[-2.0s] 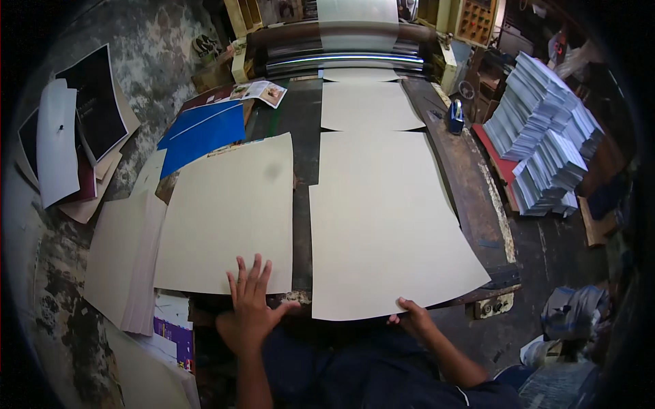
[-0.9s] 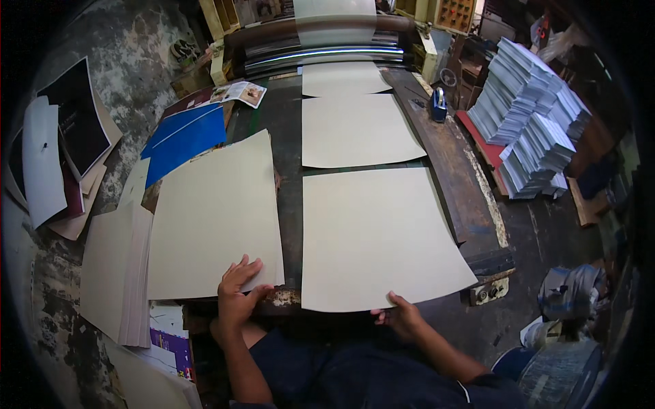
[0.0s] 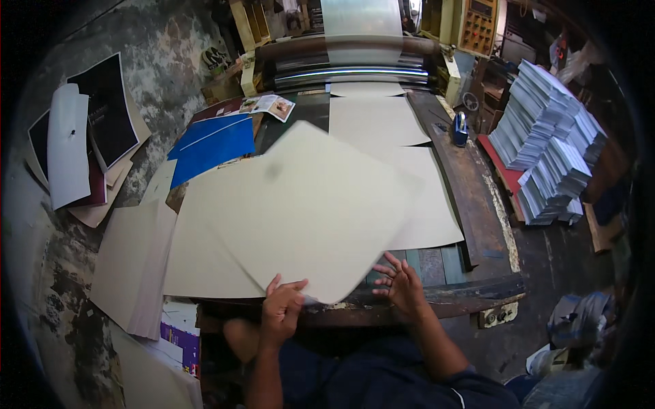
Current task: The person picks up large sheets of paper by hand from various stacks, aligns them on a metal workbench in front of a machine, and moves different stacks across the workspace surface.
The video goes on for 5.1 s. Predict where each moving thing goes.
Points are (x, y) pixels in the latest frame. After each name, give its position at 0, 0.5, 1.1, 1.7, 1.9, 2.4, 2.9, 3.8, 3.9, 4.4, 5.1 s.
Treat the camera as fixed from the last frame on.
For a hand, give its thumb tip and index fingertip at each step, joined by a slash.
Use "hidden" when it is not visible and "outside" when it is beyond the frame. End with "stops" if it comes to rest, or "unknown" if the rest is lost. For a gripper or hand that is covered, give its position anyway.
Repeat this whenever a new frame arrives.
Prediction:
large cream paper sheet: (312, 210) (391, 263) (396, 257) (397, 232) stops
large cream paper sheet: (205, 245) (205, 245) (245, 225) (249, 226) (253, 224) (227, 209) (384, 257) (393, 224) (371, 151) stops
large cream paper sheet: hidden hidden hidden hidden hidden hidden (262, 225) (243, 223) (240, 214) (375, 245) (399, 273)
left hand: (297, 293)/(302, 294) (298, 303)/(286, 278) (287, 285)/(283, 275) (268, 273)/(269, 277) (255, 272)/(251, 270) (223, 261)/(216, 255) (312, 305)/(307, 296) (249, 268)/(258, 267) (243, 267)/(256, 272) (317, 310)/(309, 295) (300, 297)/(286, 274)
right hand: (406, 260)/(387, 262) (401, 313)/(390, 318) (403, 311)/(387, 319) (413, 287)/(401, 283) (423, 302)/(407, 299) (416, 320)/(399, 318) (395, 292)/(382, 297) (401, 275)/(384, 279) (402, 275)/(389, 275) (404, 294)/(394, 298) (405, 344)/(388, 352)

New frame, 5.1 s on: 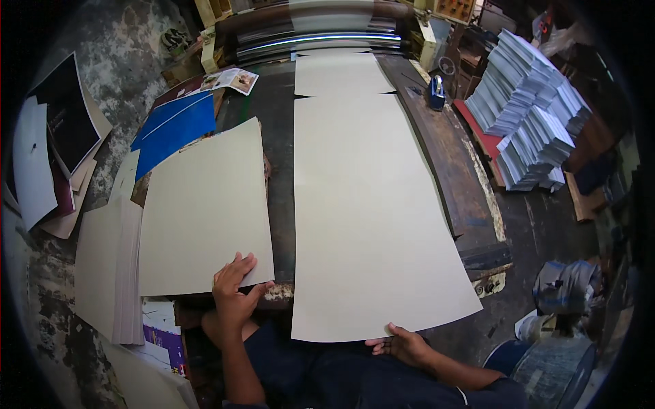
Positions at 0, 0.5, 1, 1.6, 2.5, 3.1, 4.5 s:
large cream paper sheet: (377, 251) (364, 229) (339, 119) stops
large cream paper sheet: (210, 213) (196, 214) (179, 211) (202, 223) (180, 215) (370, 220) (329, 63)
large cream paper sheet: hidden hidden hidden hidden hidden (201, 215) (366, 245)
left hand: (273, 285)/(254, 261) (256, 269)/(247, 256) (212, 270)/(224, 266) (246, 263)/(245, 268) (204, 261)/(218, 279) (269, 296)/(253, 263) (265, 291)/(251, 265)
right hand: (390, 323)/(373, 331) (399, 289)/(380, 297) (354, 238)/(341, 231) (205, 163)/(205, 130) (367, 211)/(358, 211) (375, 271)/(367, 278) (383, 295)/(371, 302)

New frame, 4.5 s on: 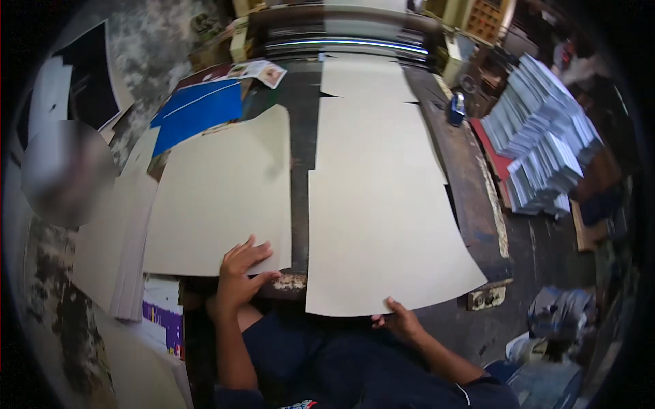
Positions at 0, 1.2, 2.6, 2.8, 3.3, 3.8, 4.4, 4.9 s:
large cream paper sheet: (386, 243) (367, 58) stops
large cream paper sheet: (223, 196) (313, 229) (391, 248) (389, 228) (396, 80) stops
bundle of cream paper sheets: (111, 243) (111, 243) (111, 243) (110, 243) (109, 243) (117, 265) (191, 200) (212, 201)
left hand: (280, 279)/(269, 252) (330, 320)/(326, 316) (81, 311)/(96, 313) (86, 299)/(97, 303) (106, 287)/(106, 283) (134, 326)/(140, 313) (165, 265)/(166, 259) (172, 258)/(145, 244)
right hand: (389, 297)/(377, 303) (409, 271)/(394, 269) (396, 293)/(381, 301) (394, 272)/(379, 279) (364, 262)/(348, 260) (143, 249)/(149, 247) (242, 169)/(241, 172) (281, 180)/(293, 184)

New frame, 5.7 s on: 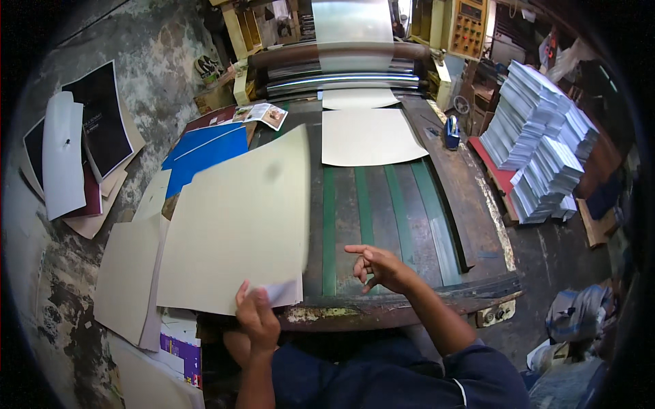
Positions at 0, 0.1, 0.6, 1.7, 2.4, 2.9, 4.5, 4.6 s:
large cream paper sheet: (238, 225) (282, 215) (387, 212) (358, 108) stops
large cream paper sheet: hidden hidden (237, 232) (339, 198) (391, 207) (354, 106) stops
large cream paper sheet: hidden hidden hidden (210, 245) (240, 229) (264, 213) (362, 126) (362, 126)
large cream paper sheet: hidden hidden hidden hidden hidden hidden (313, 225) (329, 231)
left hand: (256, 289)/(265, 290) (288, 304)/(291, 299) (306, 310)/(286, 270) (313, 299)/(320, 295) (276, 284)/(278, 280) (271, 290)/(285, 293) (305, 309)/(310, 311) (313, 315)/(316, 316)
right hand: (366, 251)/(350, 256) (369, 255)/(353, 261) (373, 255)/(369, 260) (367, 255)/(354, 262) (381, 250)/(372, 256) (386, 235)/(374, 239) (406, 279)/(394, 271) (407, 280)/(393, 271)

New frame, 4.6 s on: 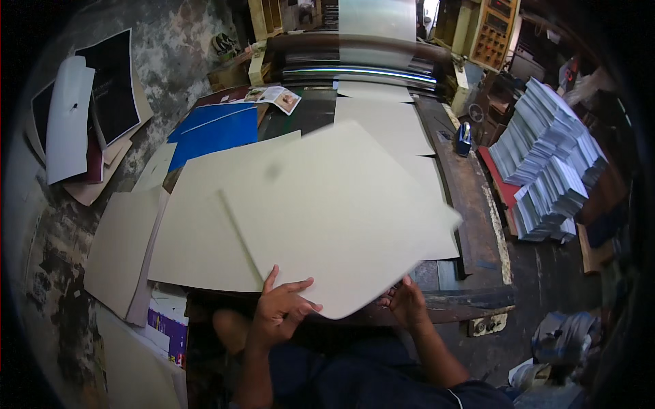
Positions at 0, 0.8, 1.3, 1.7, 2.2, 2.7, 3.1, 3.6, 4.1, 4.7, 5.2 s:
large cream paper sheet: (338, 218) (393, 275) (387, 249) (391, 110) stops
large cream paper sheet: (196, 225) (196, 225) (231, 214) (222, 211) (367, 244) (396, 274) (395, 274) (389, 252) (391, 155) stops
large cream paper sheet: hidden hidden hidden hidden (233, 215) (233, 215) (246, 212) (235, 214) (246, 212) (280, 207) (374, 246)
left hand: (308, 305)/(310, 306) (282, 286)/(275, 268) (268, 267)/(268, 261) (236, 267)/(250, 263) (323, 319)/(324, 318) (291, 297)/(281, 270) (282, 273)/(281, 270) (277, 268)/(279, 267) (275, 268)/(278, 263) (264, 273)/(276, 275) (307, 310)/(299, 285)
right hand: (405, 279)/(392, 269) (391, 330)/(379, 332) (406, 297)/(387, 303) (413, 295)/(400, 289) (414, 295)/(399, 288) (400, 324)/(388, 328) (397, 330)/(383, 334) (402, 300)/(385, 305) (406, 292)/(405, 285) (394, 291)/(384, 284) (396, 300)/(387, 300)

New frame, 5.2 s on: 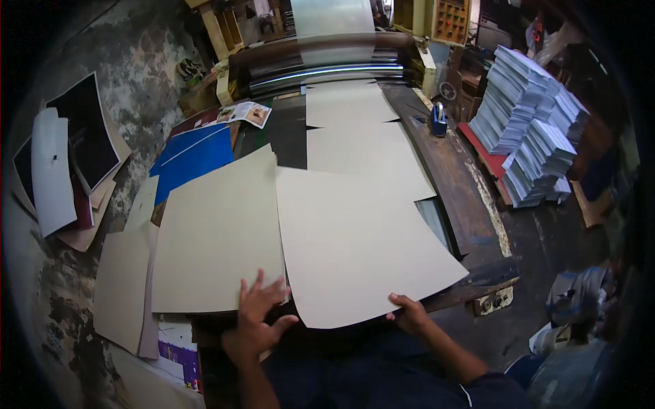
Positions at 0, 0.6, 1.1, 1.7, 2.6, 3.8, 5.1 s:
large cream paper sheet: (358, 245) (369, 252) (370, 216) (321, 103) stops
large cream paper sheet: (219, 235) (219, 235) (215, 236) (327, 224) (379, 264) (362, 179) (362, 179)
large cream paper sheet: hidden hidden hidden (193, 248) (193, 248) (329, 234) (369, 240)
left hand: (302, 319)/(291, 296) (276, 303)/(266, 285) (254, 283)/(257, 282) (308, 319)/(308, 309) (280, 300)/(268, 283) (343, 355)/(331, 339) (284, 293)/(265, 260)
right hand: (393, 294)/(385, 295) (393, 300)/(380, 307) (397, 257)/(382, 264) (397, 265)/(384, 263) (396, 318)/(383, 325) (399, 294)/(393, 299) (402, 294)/(391, 299)

